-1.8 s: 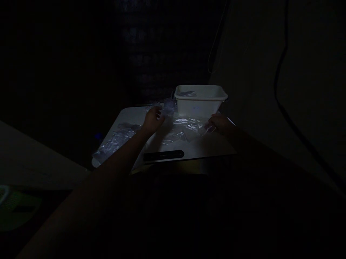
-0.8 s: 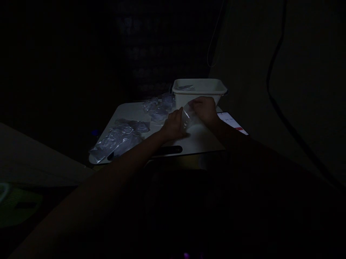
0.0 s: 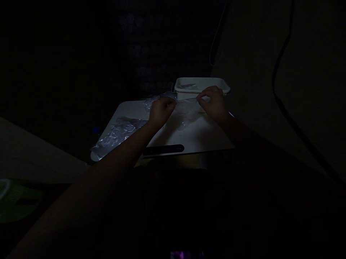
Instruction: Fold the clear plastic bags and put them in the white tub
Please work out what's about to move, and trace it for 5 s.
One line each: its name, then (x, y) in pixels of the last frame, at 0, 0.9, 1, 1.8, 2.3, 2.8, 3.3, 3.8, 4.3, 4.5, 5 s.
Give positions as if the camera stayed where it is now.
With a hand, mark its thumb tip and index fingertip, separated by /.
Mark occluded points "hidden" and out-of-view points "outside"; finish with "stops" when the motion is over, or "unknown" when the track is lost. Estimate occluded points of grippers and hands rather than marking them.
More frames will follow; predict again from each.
clear plastic bag: (186, 112) (183, 109) (184, 108) (190, 97) (186, 121) (185, 126) (186, 126) (183, 125) (182, 127) stops
left hand: (172, 105)/(175, 104) (166, 107)/(167, 107) (166, 106)/(168, 108) (167, 96)/(168, 97) (167, 129)/(167, 131) (185, 134)/(182, 125) (186, 140)/(185, 130) (194, 144)/(188, 132) (195, 148)/(190, 135) stops
right hand: (199, 100)/(197, 100) (200, 97)/(200, 99) (202, 95)/(201, 98) (205, 91)/(205, 88) (203, 129)/(199, 129) (191, 128)/(186, 123) (195, 126)/(196, 119) (189, 127)/(187, 121) (185, 126)/(183, 120) (186, 124)/(184, 118) (182, 126)/(179, 120)

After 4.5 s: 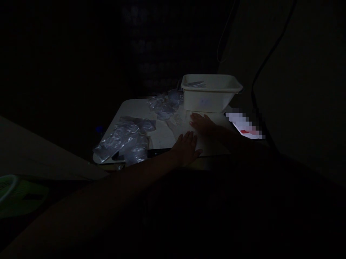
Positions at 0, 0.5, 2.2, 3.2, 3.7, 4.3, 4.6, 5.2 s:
clear plastic bag: (187, 127) (185, 129) (191, 128) (196, 131) (190, 132) (195, 132) (195, 134) (195, 135)
left hand: (203, 152)/(196, 137) (203, 153)/(197, 138) (205, 151)/(198, 140) (216, 162)/(211, 161) (215, 171)/(209, 170) (198, 145)/(199, 134) (197, 147)/(197, 136) (198, 141)/(196, 130)
right hand: (191, 124)/(189, 118) (188, 127)/(184, 120) (204, 115)/(201, 115) (211, 117)/(209, 117) (195, 122)/(193, 119) (205, 117)/(202, 115) (201, 131)/(201, 120) (199, 139)/(198, 124)

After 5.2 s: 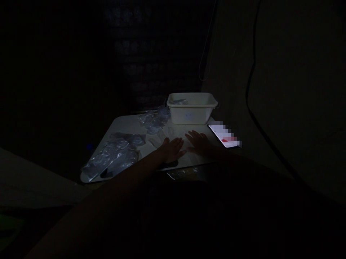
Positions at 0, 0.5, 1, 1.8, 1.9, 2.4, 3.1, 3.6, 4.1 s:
clear plastic bag: (184, 147) (184, 148) (179, 147) (174, 149) (175, 150) (180, 150) (180, 149) (177, 152) (177, 151)
left hand: (186, 152)/(184, 142) (177, 142)/(175, 137) (157, 144)/(152, 144) (160, 143)/(155, 129) (162, 144)/(158, 126) (168, 148)/(169, 131) (176, 156)/(172, 144) (173, 156)/(169, 144) (174, 157)/(168, 144)
right hand: (188, 150)/(186, 137) (194, 149)/(191, 136) (190, 147)/(187, 137) (167, 152)/(164, 146) (170, 149)/(165, 144) (178, 142)/(174, 135) (189, 134)/(186, 129) (170, 148)/(168, 140) (177, 144)/(176, 135)

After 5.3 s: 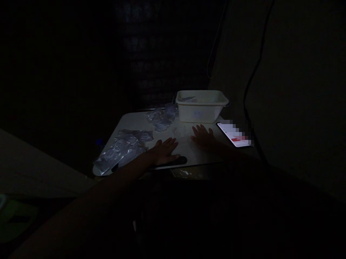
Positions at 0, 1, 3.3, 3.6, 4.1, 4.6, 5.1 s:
clear plastic bag: (185, 147) (188, 145) (189, 137) (188, 137) (190, 138) (184, 136) (185, 136)
left hand: (179, 157)/(179, 143) (180, 165)/(183, 147) (176, 145)/(175, 147) (176, 148)/(175, 148) (187, 147)/(183, 136) (190, 153)/(190, 142) (191, 153)/(191, 143)
right hand: (193, 138)/(192, 129) (192, 133)/(193, 124) (202, 140)/(203, 143) (201, 142)/(201, 138) (200, 139)/(201, 136) unknown

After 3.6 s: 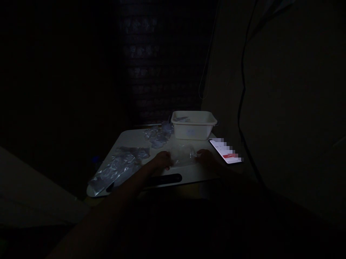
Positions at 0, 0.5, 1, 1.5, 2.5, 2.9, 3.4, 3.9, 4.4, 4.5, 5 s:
left hand: (172, 165)/(171, 165) (182, 164)/(179, 153) (185, 170)/(186, 159) (187, 170)/(186, 159) (178, 157)/(170, 148) (182, 158)/(178, 150) (182, 160)/(174, 150) (182, 159)/(174, 150) (180, 158)/(174, 150) stops

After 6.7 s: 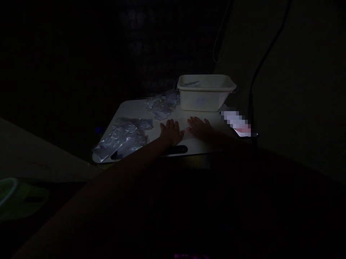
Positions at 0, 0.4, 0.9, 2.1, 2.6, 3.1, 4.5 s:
right hand: (188, 130)/(188, 121) (188, 129)/(187, 121) (188, 129)/(187, 121) (195, 122)/(191, 117) (196, 118)/(194, 112) (199, 118)/(198, 111) (194, 120)/(192, 121)

